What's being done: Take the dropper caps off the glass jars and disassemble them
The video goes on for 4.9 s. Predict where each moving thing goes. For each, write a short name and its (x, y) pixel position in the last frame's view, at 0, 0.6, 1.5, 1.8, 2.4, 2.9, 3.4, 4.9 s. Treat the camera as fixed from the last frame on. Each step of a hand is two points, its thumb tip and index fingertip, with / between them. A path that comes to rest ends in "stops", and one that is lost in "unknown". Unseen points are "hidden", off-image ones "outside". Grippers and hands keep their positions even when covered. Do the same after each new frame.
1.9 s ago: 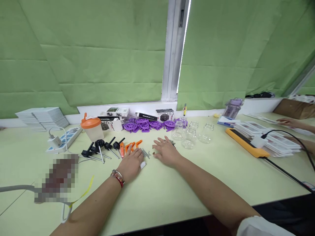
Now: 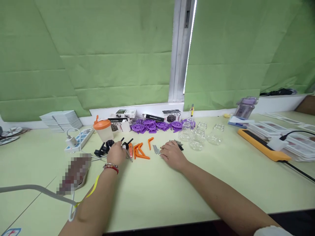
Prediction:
black cap assembly with metal rod: (125, 146) (128, 145) (129, 143) (138, 142) (146, 151) (146, 154) stops
left hand: (122, 147)/(123, 144) (128, 148)/(128, 145) (138, 145)/(134, 138) (136, 140)/(139, 135) (149, 150)/(149, 142) (153, 151)/(151, 152) stops
right hand: (161, 154)/(161, 155) (167, 148)/(165, 152) (165, 147)/(165, 150) (170, 139)/(170, 140) (167, 143)/(169, 146) (167, 145)/(169, 146) (167, 147)/(169, 148) (168, 147)/(170, 152)

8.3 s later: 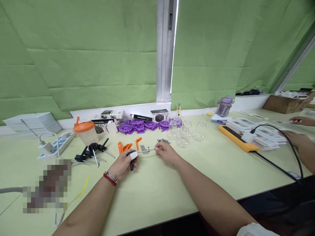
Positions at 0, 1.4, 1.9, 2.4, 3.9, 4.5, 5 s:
black cap assembly with metal rod: (132, 157) (132, 158) (128, 152) (144, 133) (151, 134) stops
black cap assembly with metal rod: (93, 147) (93, 147) (93, 147) (93, 147) (124, 146) (120, 151) (120, 152)
left hand: (139, 153)/(138, 154) (140, 153)/(137, 156) (133, 147)/(134, 149) (126, 145)/(120, 141) (132, 150)/(125, 137) (126, 143)/(124, 149) (127, 143)/(125, 150)
right hand: (155, 149)/(155, 150) (155, 151)/(156, 154) (142, 158)/(144, 154) (150, 139)/(151, 140) (142, 148)/(142, 155) (149, 151)/(149, 151) (148, 151)/(149, 151)

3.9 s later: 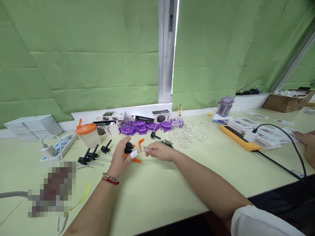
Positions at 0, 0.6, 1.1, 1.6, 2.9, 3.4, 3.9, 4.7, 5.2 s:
black cap assembly with metal rod: (129, 148) (124, 153) (125, 154) (127, 155) (136, 159) stops
left hand: (137, 152)/(129, 138) (130, 144)/(128, 151) (131, 145)/(129, 152) (132, 145)/(133, 151) (142, 154)/(140, 155) stops
right hand: (147, 150)/(147, 157) (153, 152)/(152, 152) (151, 152)/(153, 152) (157, 144)/(156, 145) (157, 149)/(159, 151) stops

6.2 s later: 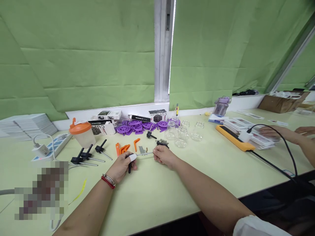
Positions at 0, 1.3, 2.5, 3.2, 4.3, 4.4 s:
black cap assembly with metal rod: (130, 159) (131, 160) (131, 158) (136, 151) (140, 137) (140, 137)
left hand: (138, 154)/(135, 157) (138, 154)/(135, 157) (138, 156)/(136, 158) (135, 148)/(139, 148) (140, 158)/(141, 151) (140, 158)/(140, 154)
right hand: (153, 150)/(154, 154) (152, 151)/(154, 152) (153, 150)/(155, 155) (141, 165)/(142, 165) (147, 141)/(147, 142) (147, 141)/(148, 142)

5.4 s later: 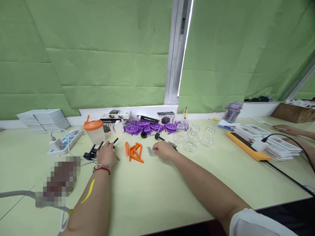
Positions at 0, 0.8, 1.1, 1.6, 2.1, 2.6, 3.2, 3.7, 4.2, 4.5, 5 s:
black cap assembly with metal rod: (112, 145) (112, 145) (111, 144) (140, 150) (143, 157) (143, 155) (142, 156) (142, 156) (143, 158) (144, 159) (143, 163)
left hand: (112, 150)/(115, 143) (110, 150)/(112, 143) (110, 148)/(111, 140) (139, 152)/(140, 146) (144, 152)/(144, 158) (149, 162)/(146, 154) (147, 153)/(145, 154) (148, 154)/(145, 157) (151, 157)/(147, 161) stops
right hand: (156, 151)/(153, 151) (157, 153)/(154, 154) (156, 149)/(155, 152) (156, 162)/(153, 165) (161, 158)/(161, 159) (162, 155)/(162, 157) (164, 152)/(165, 152) (164, 152)/(165, 152) (164, 152)/(165, 152) (164, 151)/(165, 152) (163, 153)/(165, 155)

